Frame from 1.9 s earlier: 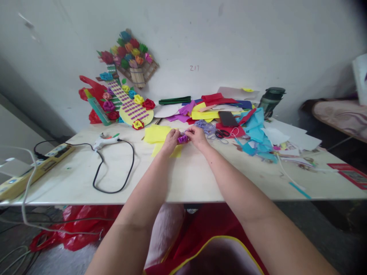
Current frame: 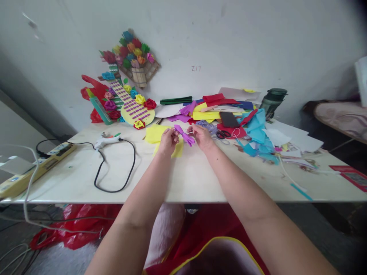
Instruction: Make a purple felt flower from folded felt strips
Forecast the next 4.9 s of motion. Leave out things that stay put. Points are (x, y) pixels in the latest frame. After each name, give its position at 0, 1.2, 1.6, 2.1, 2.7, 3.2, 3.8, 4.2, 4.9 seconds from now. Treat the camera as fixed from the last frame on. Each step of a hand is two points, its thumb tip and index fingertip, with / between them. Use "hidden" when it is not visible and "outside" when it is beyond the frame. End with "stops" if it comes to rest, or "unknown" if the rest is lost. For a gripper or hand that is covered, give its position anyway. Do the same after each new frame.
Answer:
folded purple felt strip: (184, 135) (186, 144) (188, 143) (185, 141) (192, 152) (175, 132) (179, 133) stops
black-handled scissors: (222, 134) (222, 134) (222, 134) (222, 134) (222, 134) (221, 133) (219, 131) (219, 129) (218, 127)
left hand: (175, 127)/(172, 132) (182, 128)/(180, 133) (189, 131)/(183, 128) (189, 140)/(187, 135) (196, 148)/(194, 149) (174, 127)/(175, 128) (177, 126)/(178, 128) (179, 127)/(180, 129) (179, 128)/(176, 130)
right hand: (192, 123)/(194, 132) (181, 135)/(183, 135) (184, 129)/(186, 133) (186, 127)/(186, 130) (194, 123)/(192, 123) (220, 129)/(218, 126) (222, 134)/(222, 132) (222, 131)/(220, 129) (217, 127)/(217, 128)

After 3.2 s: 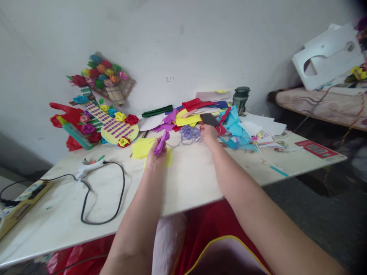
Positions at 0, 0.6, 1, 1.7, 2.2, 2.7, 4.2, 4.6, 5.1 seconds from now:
folded purple felt strip: (162, 143) (166, 143) (167, 144) (166, 142) (167, 143) (167, 146) (168, 143) (167, 144) (170, 144)
black-handled scissors: (204, 134) (203, 133) (202, 131) (201, 130) (189, 127) (174, 139) (184, 145) (181, 147) (176, 147)
left hand: (159, 138)/(161, 139) (162, 137)/(164, 139) (165, 137)/(166, 139) (164, 138)/(162, 141) (165, 138)/(164, 142) (169, 140)/(166, 143) (162, 142)/(162, 143) (163, 141)/(161, 143) (165, 141)/(164, 143)
right hand: (203, 131)/(201, 128) (206, 135)/(206, 133) (205, 133)/(204, 131) (200, 130)/(201, 131) (184, 126)/(188, 129) (170, 137)/(172, 140) (180, 142)/(181, 151) (177, 144)/(179, 153) (172, 143)/(175, 152)

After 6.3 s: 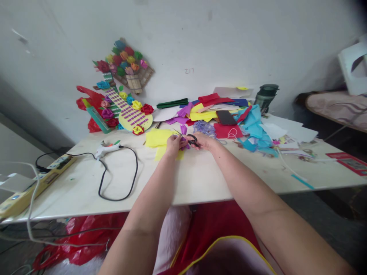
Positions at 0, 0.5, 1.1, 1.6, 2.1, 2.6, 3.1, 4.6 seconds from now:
black-handled scissors: (189, 139) (188, 139) (204, 121) (218, 134) (224, 136) stops
bundle of lavender yarn: (204, 128) (204, 128) (204, 128) (204, 128) (204, 128) (206, 129) (205, 129) (213, 125)
left hand: (182, 134)/(179, 137) (182, 136)/(179, 138) (180, 134)/(178, 136) (179, 133)/(179, 135) (187, 133)/(186, 138) (189, 135)/(186, 140) (185, 135)/(185, 136) (183, 134)/(185, 133)
right hand: (182, 134)/(189, 142) (181, 135)/(189, 142) (197, 119)/(199, 123) (221, 134)/(224, 131) (192, 139)/(185, 135) (203, 123)/(203, 125) (205, 124)/(205, 123) (189, 136)/(190, 135)

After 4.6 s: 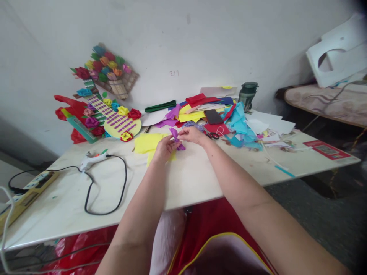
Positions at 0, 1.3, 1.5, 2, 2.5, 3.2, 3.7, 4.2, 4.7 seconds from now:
folded purple felt strip: (177, 139) (178, 140) (178, 140) (176, 139) (176, 140) (174, 142) (174, 142) (172, 141) (170, 145)
left hand: (172, 137)/(174, 136) (179, 148)/(181, 141) (177, 147)/(180, 141) (176, 145)/(177, 140) (175, 146)/(176, 142) (174, 140)/(177, 141) stops
right hand: (178, 138)/(179, 137) (179, 137)/(181, 138) (178, 136)/(180, 137) (182, 135)/(178, 128) (181, 137)/(178, 131) (181, 137)/(181, 137) (179, 138)/(178, 137) (179, 138)/(179, 139) (177, 140)/(176, 142)

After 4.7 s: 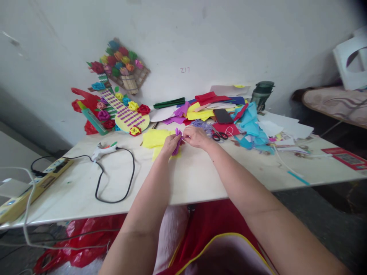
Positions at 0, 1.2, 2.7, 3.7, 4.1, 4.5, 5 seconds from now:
folded purple felt strip: (178, 141) (177, 143) (175, 142) (177, 139) (177, 138) (178, 135) (175, 131)
left hand: (181, 135)/(182, 141) (180, 132)/(181, 140) (178, 136)/(177, 141) (179, 130)/(179, 139) (180, 130)/(179, 140) (180, 130)/(179, 141) (177, 130)/(176, 136)
right hand: (185, 137)/(184, 139) (181, 139)/(180, 139) (178, 142)/(177, 141) (181, 139)/(180, 139) stops

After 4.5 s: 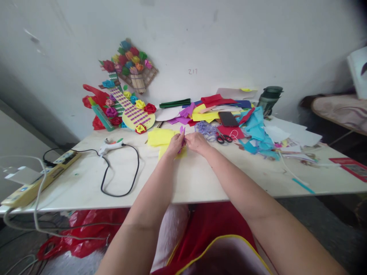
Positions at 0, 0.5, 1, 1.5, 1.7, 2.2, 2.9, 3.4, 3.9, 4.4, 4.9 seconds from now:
left hand: (186, 130)/(183, 141) (182, 130)/(180, 136) (183, 130)/(182, 139) (183, 130)/(183, 140) (181, 130)/(183, 138) (180, 129)/(181, 135) (186, 130)/(184, 139) (185, 132)/(183, 139) (183, 129)/(183, 134) (183, 130)/(185, 133) (177, 128)/(180, 130)
right hand: (187, 139)/(185, 141) (185, 137)/(184, 140) (185, 140)/(183, 139) (186, 141)/(184, 140) (184, 141)/(184, 140) (184, 140)/(184, 139) (187, 136)/(188, 137) (186, 136)/(186, 136) (185, 135)/(187, 137) (187, 137)/(186, 137) (189, 133)/(189, 131)

